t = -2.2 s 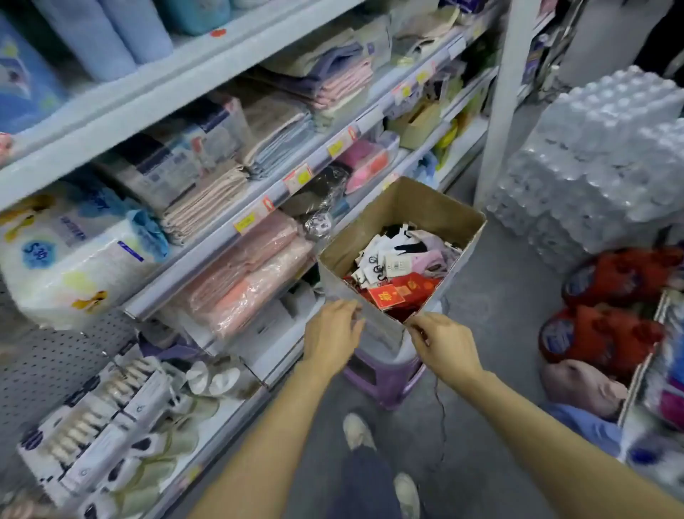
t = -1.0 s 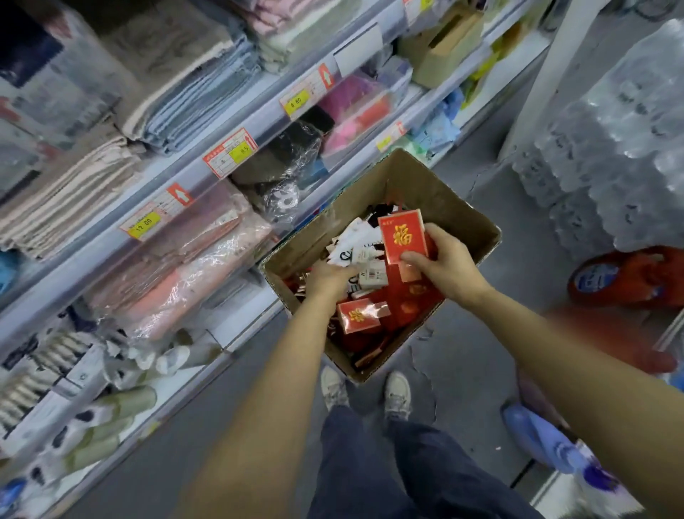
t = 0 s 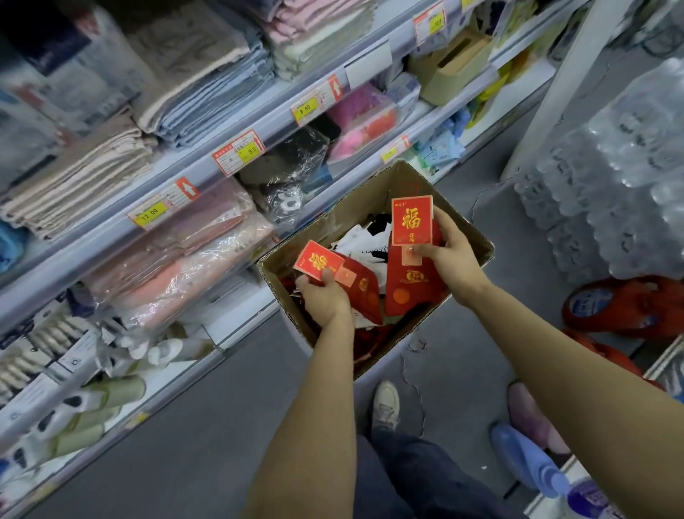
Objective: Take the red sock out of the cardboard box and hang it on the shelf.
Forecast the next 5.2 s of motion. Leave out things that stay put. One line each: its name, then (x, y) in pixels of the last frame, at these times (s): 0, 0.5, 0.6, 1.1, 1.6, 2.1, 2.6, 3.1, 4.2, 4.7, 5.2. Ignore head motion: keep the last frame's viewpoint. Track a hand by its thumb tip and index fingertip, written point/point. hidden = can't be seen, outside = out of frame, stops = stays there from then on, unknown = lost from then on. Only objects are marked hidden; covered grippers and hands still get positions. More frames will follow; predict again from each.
red sock pair with red and gold label: (413, 255) (348, 254) (325, 259) (63, 373) outside hidden hidden hidden hidden hidden hidden
red sock pair with red and gold label: (344, 279) (275, 273) (245, 276) outside outside outside hidden hidden hidden hidden hidden
left hand: (321, 269)/(316, 276) (272, 271)/(240, 253) (243, 282)/(211, 260) outside unknown
right hand: (412, 242)/(424, 205) (339, 251)/(349, 212) (310, 263)/(318, 217) outside unknown

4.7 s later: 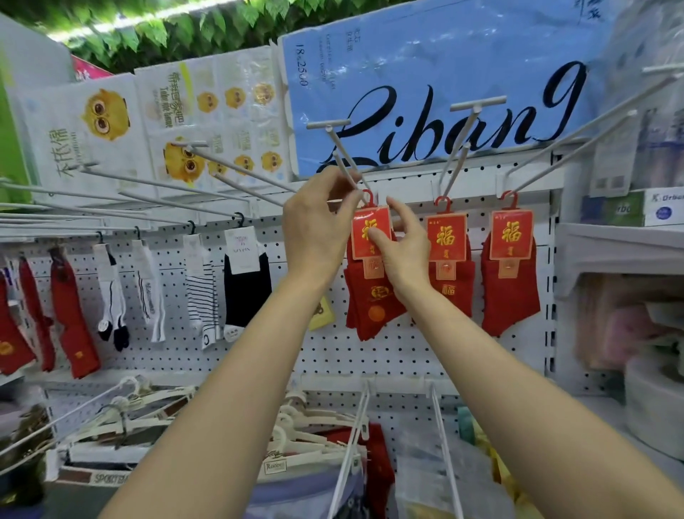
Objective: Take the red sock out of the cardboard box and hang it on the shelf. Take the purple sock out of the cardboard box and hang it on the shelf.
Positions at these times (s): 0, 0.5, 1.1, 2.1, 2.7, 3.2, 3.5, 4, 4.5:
red sock pair with red and gold label: (373, 271) (374, 277) (374, 284) stops
left hand: (359, 185)/(357, 173) (357, 189)/(357, 175) (319, 349)/(312, 329) outside unknown
right hand: (374, 225)/(389, 195) (373, 229)/(386, 203) (402, 323)/(407, 299) unknown

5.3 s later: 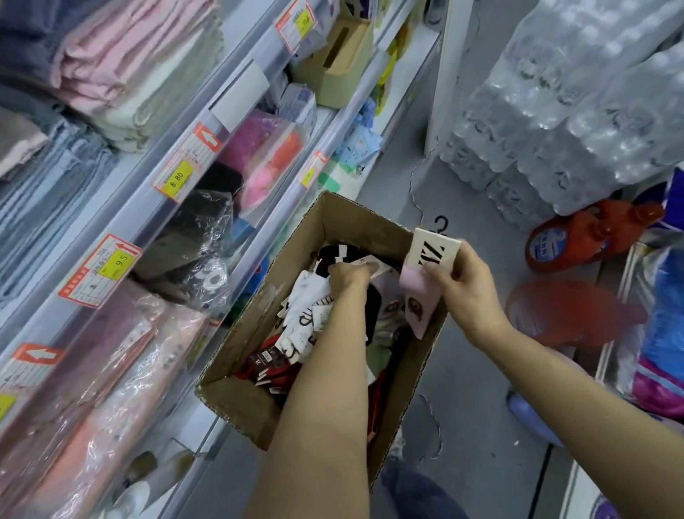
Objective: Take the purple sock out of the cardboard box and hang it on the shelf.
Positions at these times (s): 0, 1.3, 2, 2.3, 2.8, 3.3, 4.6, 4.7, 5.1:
pink-lilac bear sock pair: (424, 281) outside hidden hidden hidden hidden hidden hidden hidden
dusty purple bear sock pair: (383, 280) outside hidden hidden hidden hidden hidden hidden hidden
left hand: (377, 263)/(352, 272) outside unknown
right hand: (429, 264)/(430, 249) outside/(14, 486) unknown

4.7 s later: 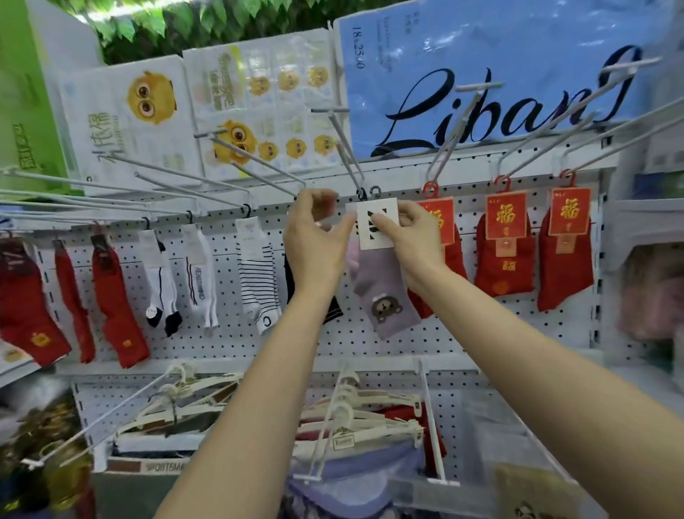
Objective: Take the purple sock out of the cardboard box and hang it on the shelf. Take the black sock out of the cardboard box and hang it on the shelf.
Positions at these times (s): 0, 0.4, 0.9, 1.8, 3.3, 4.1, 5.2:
dusty purple bear sock pair: (382, 268) (371, 253) (366, 260) stops
left hand: (353, 212)/(335, 201) (353, 174)/(354, 168) (353, 177)/(354, 169) (292, 362)/(288, 342) unknown
right hand: (373, 217)/(380, 207) (361, 208)/(371, 201) (356, 217)/(369, 211) (387, 357)/(398, 329) unknown

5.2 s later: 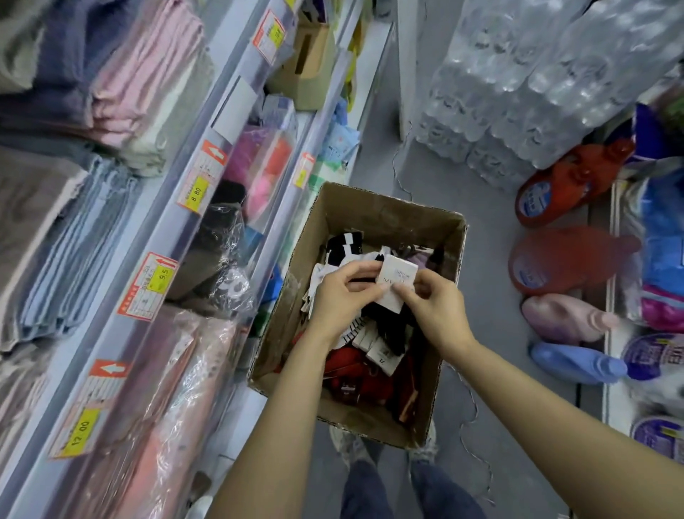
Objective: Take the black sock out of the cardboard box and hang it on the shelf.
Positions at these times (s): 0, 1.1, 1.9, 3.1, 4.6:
black sock pair with white label: (391, 305) (357, 305) (341, 492) hidden hidden
black sock pair with white label: hidden (330, 317) outside hidden hidden
left hand: (385, 286)/(382, 268) (321, 302)/(319, 291) outside unknown
right hand: (396, 281)/(395, 273) (341, 299)/(335, 278) outside/(338, 485) unknown

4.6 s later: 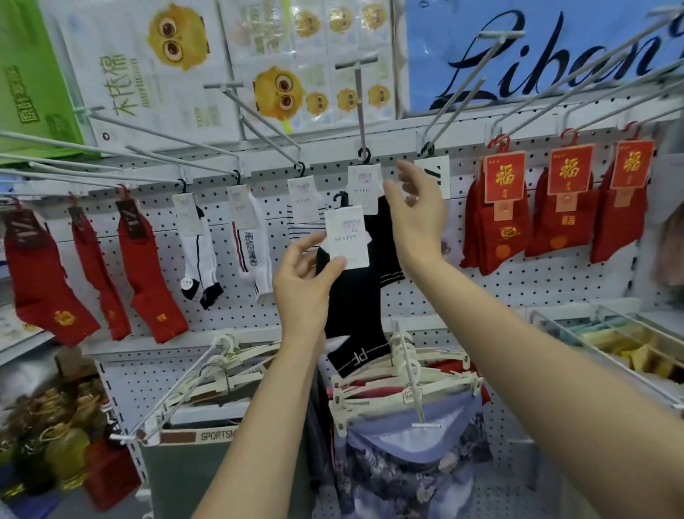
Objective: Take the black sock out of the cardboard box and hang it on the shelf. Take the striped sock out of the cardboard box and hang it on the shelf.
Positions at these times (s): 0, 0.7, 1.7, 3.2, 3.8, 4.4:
black sock pair with white label: (352, 291) (373, 223) (394, 237) hidden hidden hidden
left hand: (342, 260)/(326, 235) (364, 128)/(361, 128) (387, 263)/(376, 250) outside unknown
right hand: (388, 181)/(393, 165) (379, 173)/(382, 151) (491, 233)/(491, 219) unknown

